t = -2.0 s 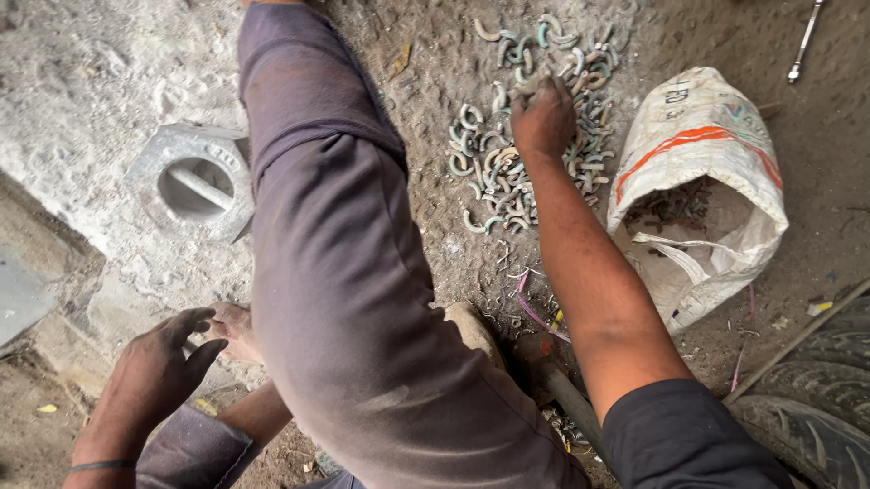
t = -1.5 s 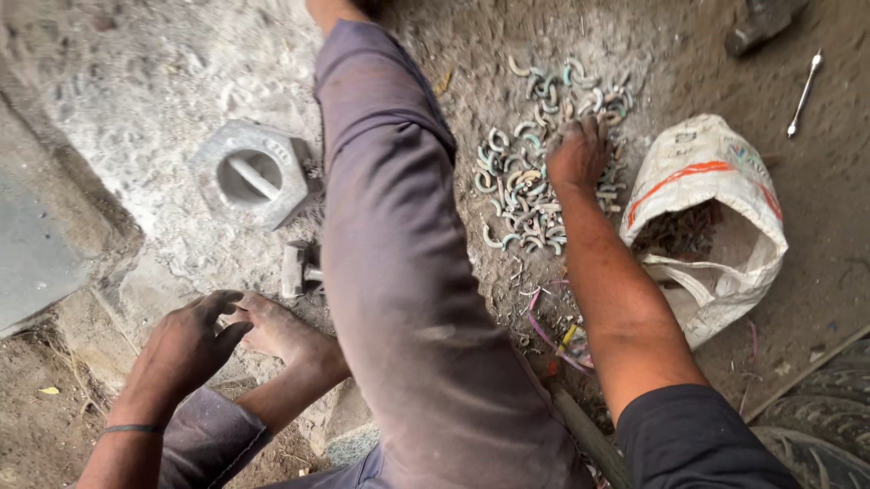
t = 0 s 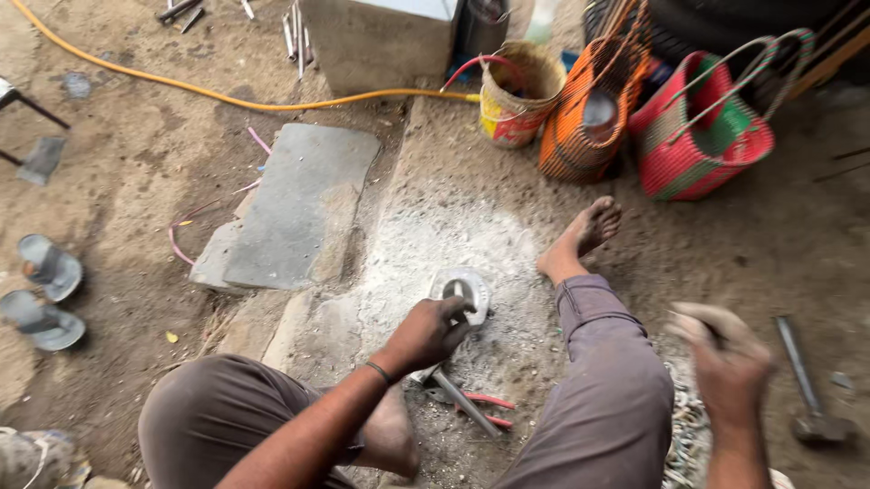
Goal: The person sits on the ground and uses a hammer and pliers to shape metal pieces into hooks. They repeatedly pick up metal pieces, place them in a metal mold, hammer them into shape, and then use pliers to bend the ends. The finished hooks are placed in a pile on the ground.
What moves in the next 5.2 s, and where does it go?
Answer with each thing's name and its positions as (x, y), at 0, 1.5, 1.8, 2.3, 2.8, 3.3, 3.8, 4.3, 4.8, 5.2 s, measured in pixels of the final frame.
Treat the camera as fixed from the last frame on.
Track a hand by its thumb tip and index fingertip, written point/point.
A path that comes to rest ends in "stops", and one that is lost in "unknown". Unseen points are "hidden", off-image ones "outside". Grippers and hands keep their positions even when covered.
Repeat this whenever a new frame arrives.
dusty short-handled hammer: (446, 387) (442, 357) (463, 287) (498, 262) (497, 253) (478, 264) (467, 266) (475, 261) (480, 262) (465, 283)
left hand: (465, 327)/(470, 313) (432, 285)/(434, 282) (436, 284)/(435, 282) (432, 281)/(432, 279) stops
right hand: (688, 323)/(687, 318) (452, 379)/(461, 374) (456, 307)/(455, 321) (477, 291)/(472, 297) (486, 279)/(481, 296) (470, 278)/(473, 295) (463, 284)/(466, 297) (474, 278)/(472, 293) (477, 279)/(474, 296) (458, 294)/(462, 313)

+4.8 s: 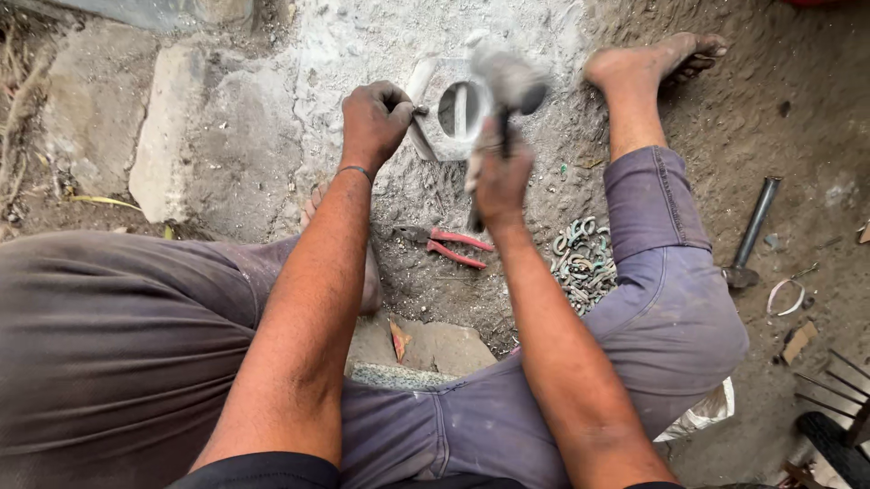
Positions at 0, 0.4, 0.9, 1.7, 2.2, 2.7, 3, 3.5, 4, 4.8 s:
dusty short-handled hammer: (504, 102) (466, 126) (456, 126) (525, 95) (529, 92) (511, 94) (465, 115) (476, 113) (466, 114) (476, 116)
right hand: (495, 127)/(481, 148) (453, 141)/(452, 165) (443, 136)/(447, 166) (497, 131)/(479, 149) (505, 128)/(484, 150) (483, 127)/(472, 151) (458, 138)/(456, 164) (469, 134)/(462, 162) (459, 132)/(458, 162) (458, 132)/(454, 157)

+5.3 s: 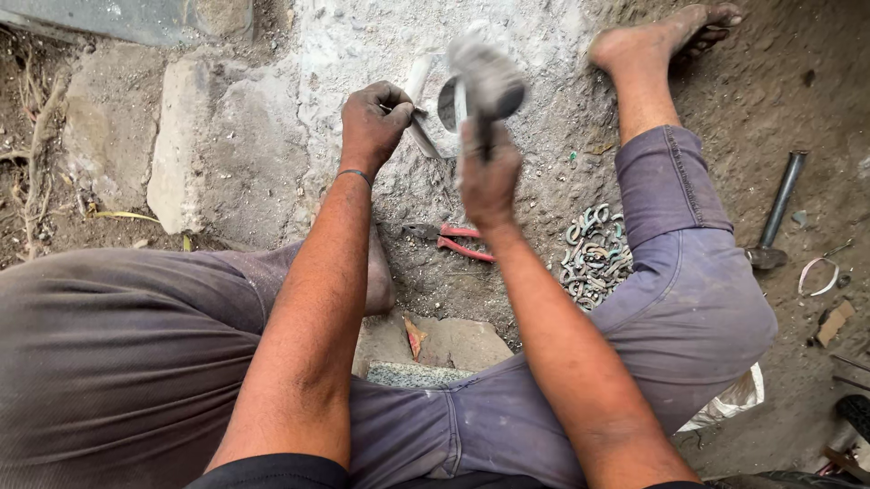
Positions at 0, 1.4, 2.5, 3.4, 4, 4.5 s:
dusty short-handled hammer: (485, 98) (523, 80) (499, 96) (427, 208) (463, 211) (463, 211)
left hand: (406, 106)/(408, 106) (403, 102)/(402, 104) (404, 106)/(405, 106) (407, 106)/(405, 105) (478, 132)/(473, 125) (394, 68)/(392, 73)
right hand: (466, 129)/(462, 146) (495, 123)/(485, 141) (471, 133)/(464, 147) (417, 227)/(437, 221) (479, 126)/(477, 123) (472, 135)/(478, 143)

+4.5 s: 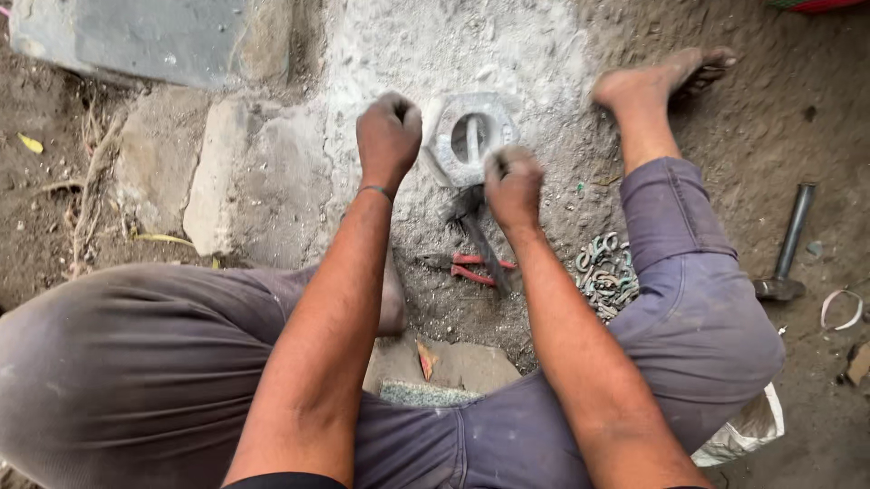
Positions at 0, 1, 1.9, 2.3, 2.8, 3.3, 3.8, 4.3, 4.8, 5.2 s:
red-handled pliers: (465, 266) (465, 266) (465, 266) (465, 266) (465, 266) (496, 238) (507, 228) (485, 214) (495, 223) (464, 274)
small curved metal piece: hidden hidden (486, 146) (476, 129) (453, 140) (473, 119) (473, 140) (488, 135) (497, 139) hidden
left hand: (410, 115)/(409, 119) (415, 130)/(414, 132) (484, 159)/(490, 144) (470, 144)/(468, 140) (452, 147)/(450, 143) (462, 109)/(471, 109) (461, 134)/(474, 141) (476, 125)/(484, 129) (488, 133)/(515, 148) (443, 37)/(461, 63)
right hand: (483, 171)/(490, 178) (482, 175)/(488, 171) (487, 159)/(496, 152) (473, 190)/(473, 185) (436, 277)/(434, 263) (466, 267)/(471, 238) (492, 253)/(498, 232) (473, 241)/(461, 240) (489, 257)/(462, 256) (468, 295)/(442, 298)

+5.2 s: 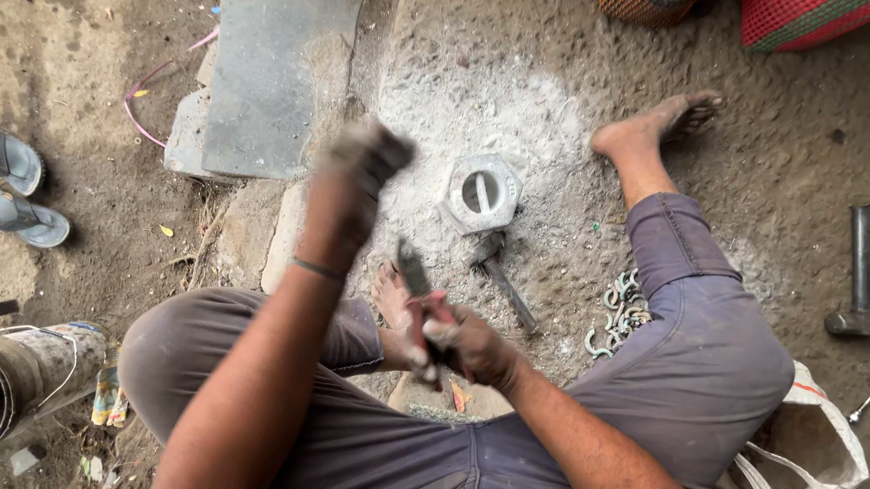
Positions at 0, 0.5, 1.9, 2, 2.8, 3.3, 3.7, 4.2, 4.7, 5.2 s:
red-handled pliers: (426, 306) (463, 241) (607, 212) (734, 207) hidden hidden hidden hidden hidden hidden
left hand: (375, 122)/(396, 137) (436, 187)/(437, 174) (424, 207)/(429, 193) (430, 213)/(433, 200) (476, 229)/(484, 231) (519, 251)/(527, 249) (519, 258)/(526, 260) (512, 259)/(520, 262) (510, 264)/(515, 265) (511, 267)/(513, 266)
right hand: (429, 323)/(415, 330) (452, 267)/(450, 279) (583, 227)/(586, 212) (685, 220)/(702, 211) (566, 350)/(567, 347) (539, 291)/(550, 282) (526, 272)/(535, 270) (530, 278)/(535, 275) (524, 277)/(532, 272) (512, 292)/(519, 289)

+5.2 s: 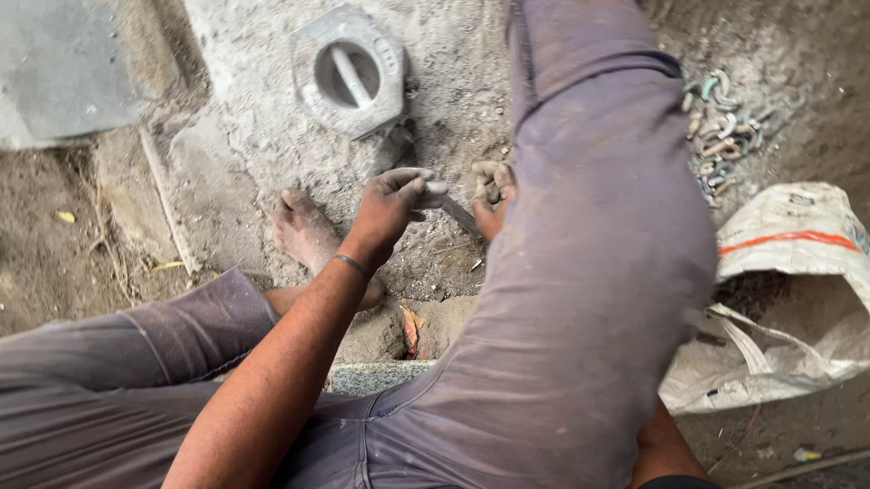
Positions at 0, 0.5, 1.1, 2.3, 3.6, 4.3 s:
small curved metal piece: hidden hidden hidden hidden (617, 173) (440, 184)
left hand: (424, 179)/(433, 172) (442, 220)/(439, 200) (436, 222)/(432, 206) (438, 228)/(431, 219) (449, 243)/(442, 240) (439, 180)/(427, 180)
right hand: (445, 205)/(451, 199) (556, 290)/(559, 280) (602, 238)/(616, 235) (637, 172)/(643, 164) (619, 174)/(624, 176) (447, 197)/(447, 190)

